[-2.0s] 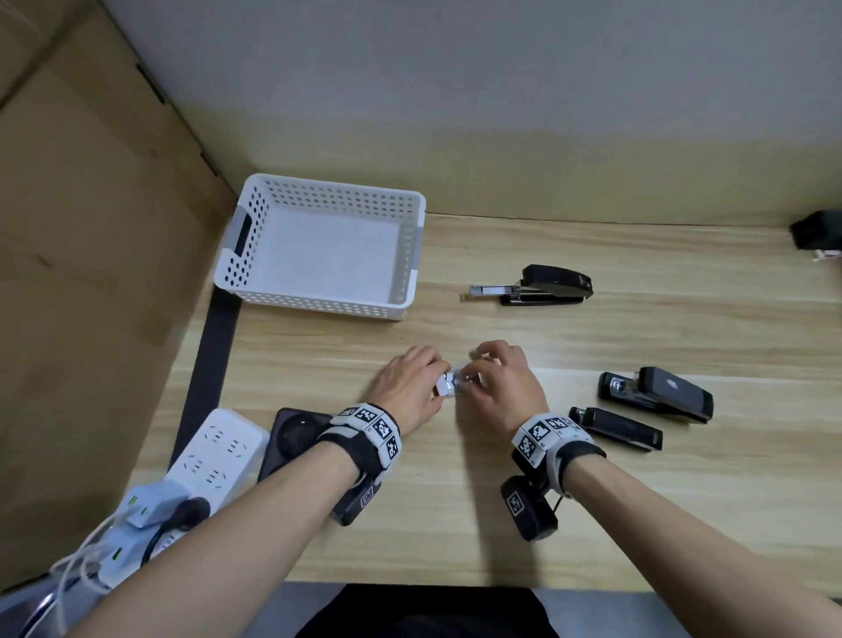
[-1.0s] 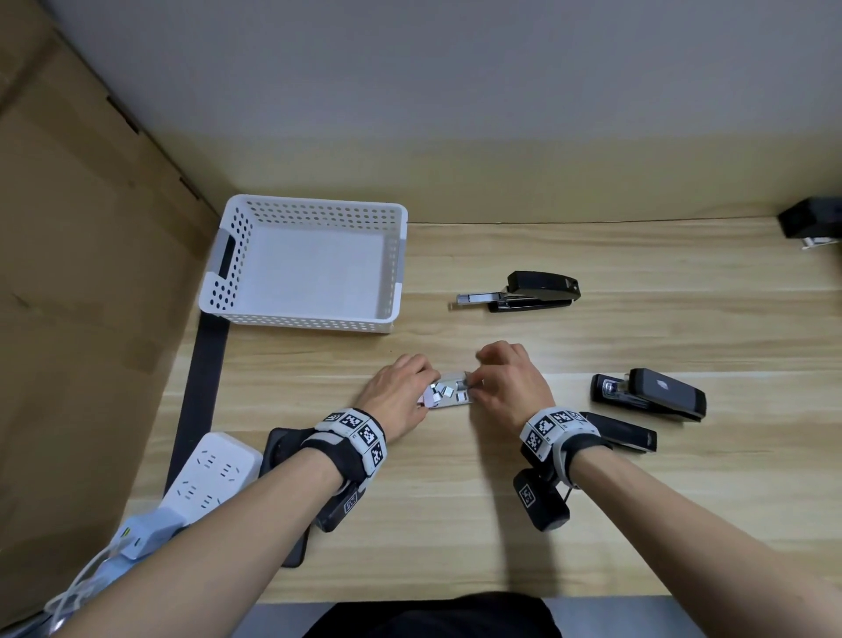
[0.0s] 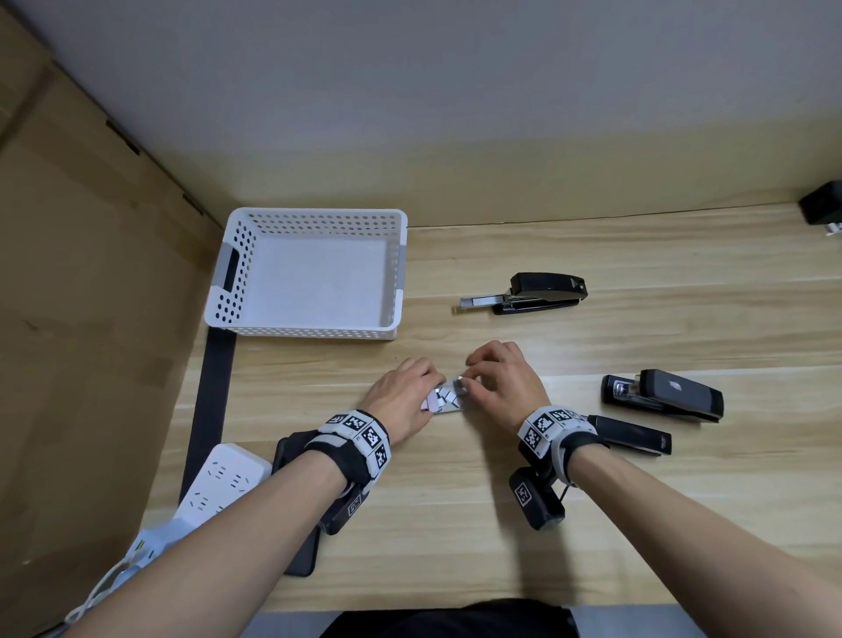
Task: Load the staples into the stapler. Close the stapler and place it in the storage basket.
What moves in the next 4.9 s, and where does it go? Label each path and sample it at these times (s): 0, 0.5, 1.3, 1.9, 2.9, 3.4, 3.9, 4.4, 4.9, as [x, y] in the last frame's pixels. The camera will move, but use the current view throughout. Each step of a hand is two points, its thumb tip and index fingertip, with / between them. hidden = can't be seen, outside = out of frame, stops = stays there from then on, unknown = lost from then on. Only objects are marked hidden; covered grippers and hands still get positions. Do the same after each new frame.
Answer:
small open staple box: [445, 397] [478, 382] [480, 345] stops
short strip of staples: hidden hidden [487, 342] [469, 301] [463, 302] hidden hidden hidden hidden
left hand: [433, 405]/[444, 379] [465, 385]/[460, 359] [492, 342]/[489, 339] [470, 301]/[469, 301] [462, 305]/[457, 302] [466, 310]/[474, 315] [508, 314]/[509, 307] [503, 309]/[510, 312] [466, 288]/[477, 288]
right hand: [463, 380]/[469, 388] [499, 358]/[498, 363] [514, 346]/[518, 360] [516, 344]/[517, 358] [515, 338]/[520, 352] [565, 306]/[560, 274] [566, 300]/[565, 279] [563, 297]/[563, 272] [575, 304]/[578, 283]

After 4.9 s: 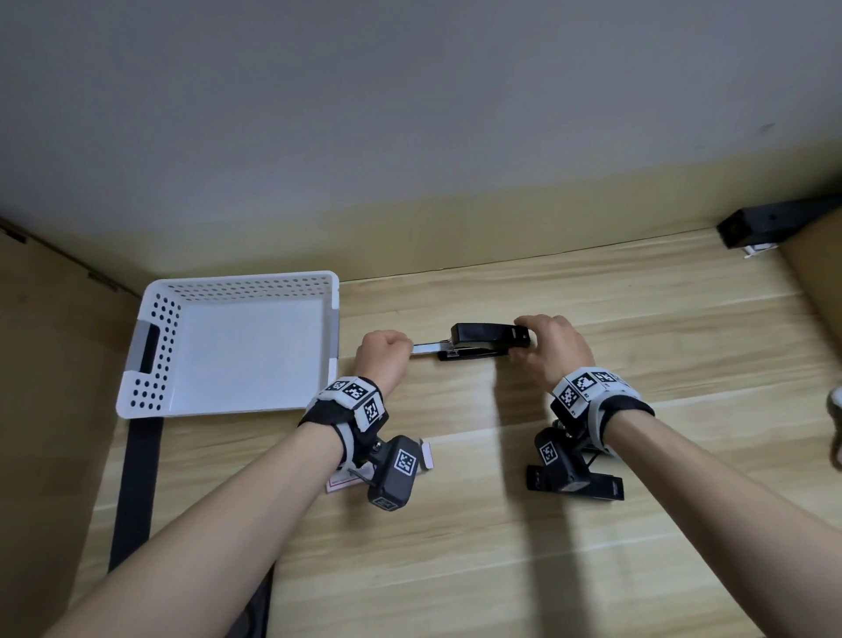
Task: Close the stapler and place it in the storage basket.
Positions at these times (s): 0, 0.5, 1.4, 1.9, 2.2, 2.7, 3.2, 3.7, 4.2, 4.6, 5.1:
black stapler with sliding metal tray: [485, 339] [483, 355] [484, 355] [480, 353] [471, 350] [474, 352] [479, 358] [481, 359] [486, 358] stops
left hand: [404, 346]/[414, 347] [432, 359]/[431, 329] [467, 326]/[442, 324] [459, 326]/[430, 317] [415, 316]/[416, 314] [402, 336]/[410, 318] [435, 358]/[446, 338] [432, 363]/[450, 340] [420, 355]/[438, 327] [430, 363]/[444, 332] [424, 357]/[445, 332]
right hand: [515, 353]/[517, 330] [502, 373]/[519, 371] [503, 373]/[523, 370] [494, 367]/[507, 360] [474, 363]/[482, 347] [476, 373]/[481, 349] [473, 381]/[491, 345] [475, 380]/[476, 347] [480, 383]/[486, 354] [483, 384]/[490, 356] [487, 386]/[492, 353]

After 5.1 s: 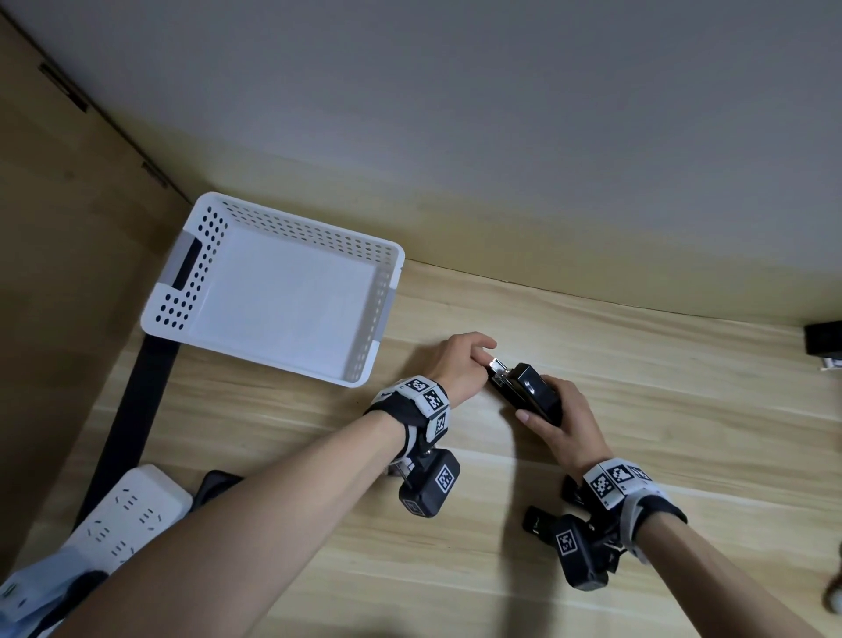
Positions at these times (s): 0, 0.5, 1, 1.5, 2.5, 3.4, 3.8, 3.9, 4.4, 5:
black stapler with sliding metal tray: [531, 393] [531, 395] [529, 393] [526, 394] [542, 394] [543, 384] [545, 380] [544, 378] [537, 397] [547, 397]
left hand: [466, 367]/[494, 347] [486, 388]/[510, 365] [513, 346]/[512, 368] [516, 370]/[499, 356] [475, 382]/[474, 376] [469, 366]/[479, 360] [467, 379]/[493, 361] [468, 379]/[497, 362] [479, 404]/[501, 386] [465, 372]/[468, 375]
right hand: [517, 415]/[532, 383] [518, 418]/[533, 383] [521, 416]/[534, 386] [521, 414]/[534, 385] [577, 413]/[578, 389] [574, 393]/[573, 389] [572, 391]/[574, 379] [570, 391]/[575, 376] [564, 416]/[566, 394] [581, 439]/[588, 390]

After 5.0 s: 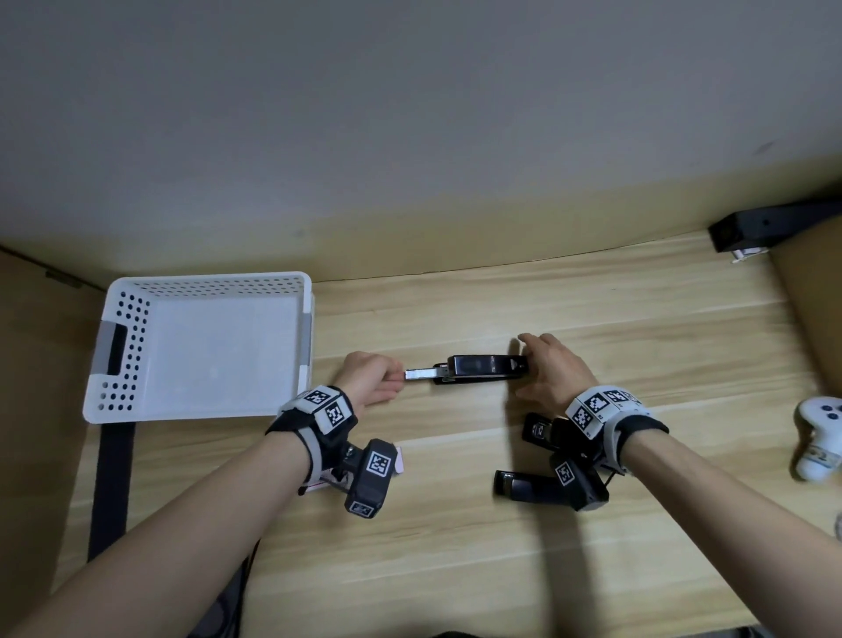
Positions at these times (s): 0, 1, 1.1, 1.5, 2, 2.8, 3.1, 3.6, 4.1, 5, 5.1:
left hand: [394, 368]/[400, 370] [445, 349]/[446, 368] [443, 350]/[445, 370] [417, 368]/[416, 381] [462, 382]/[459, 337] [474, 369]/[479, 356] [463, 380]/[465, 344] [396, 380]/[406, 380] [433, 393]/[445, 376] [399, 388]/[408, 380] [416, 391]/[425, 381]
right hand: [521, 396]/[518, 349] [519, 397]/[508, 364] [519, 397]/[509, 364] [527, 378]/[511, 363] [519, 365]/[525, 363] [524, 362]/[537, 357] [529, 362]/[534, 350] [498, 378]/[490, 352] stops

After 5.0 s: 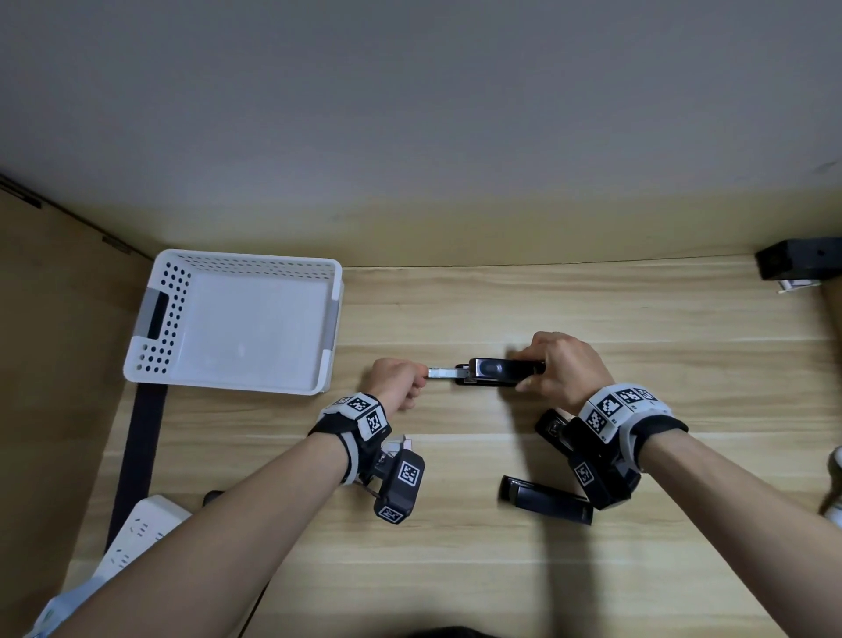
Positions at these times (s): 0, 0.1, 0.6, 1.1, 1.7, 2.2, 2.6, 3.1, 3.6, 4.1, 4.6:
black stapler with sliding metal tray: [501, 372] [503, 371] [507, 370] [502, 371] [497, 371] [511, 371] [505, 371] [507, 372] [513, 373] [513, 373] [523, 374]
left hand: [418, 381]/[428, 375] [434, 386]/[445, 378] [457, 378]/[465, 378] [486, 365]/[470, 380] [477, 367]/[464, 372] [482, 364]/[449, 350] [441, 331]/[446, 329] [410, 369]/[420, 366] [460, 390]/[471, 380] [439, 376]/[450, 375] [471, 395]/[486, 388]
right hand: [518, 388]/[510, 359] [518, 388]/[511, 361] [519, 386]/[514, 358] [517, 383]/[515, 365] [520, 377]/[513, 361] [525, 389]/[532, 340] [514, 389]/[516, 350] [525, 394]/[523, 370] [531, 381]/[545, 369] [531, 382]/[547, 376] [536, 386]/[551, 374]

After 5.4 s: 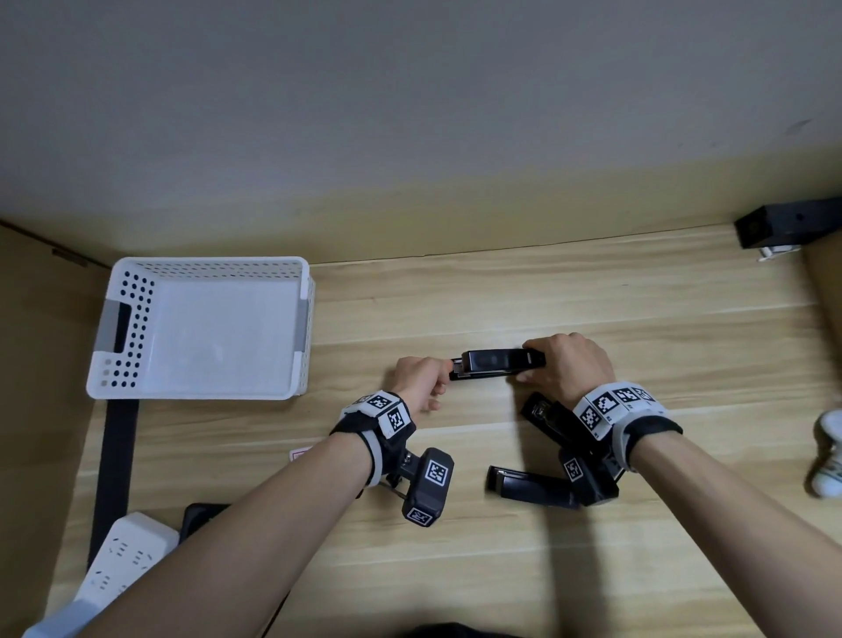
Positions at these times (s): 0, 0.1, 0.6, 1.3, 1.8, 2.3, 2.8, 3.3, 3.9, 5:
black stapler with sliding metal tray: [500, 363] [501, 362] [499, 363] [487, 363] [480, 365] [481, 364] [482, 364] [482, 364] [481, 364] [491, 363]
left hand: [443, 384]/[455, 370] [448, 387]/[460, 373] [450, 391]/[463, 374] [431, 379]/[438, 371] [421, 372]/[420, 375] [422, 372]/[432, 369] [427, 368]/[438, 370] [430, 356]/[428, 356] [402, 354]/[404, 345] [443, 384]/[449, 377]
right hand: [518, 371]/[531, 363] [518, 372]/[532, 363] [515, 373]/[529, 363] [495, 381]/[493, 359] [487, 380]/[482, 360] [487, 379]/[482, 362] [488, 378]/[481, 363] [486, 378]/[481, 362] [487, 379]/[482, 360] [517, 373]/[527, 359]

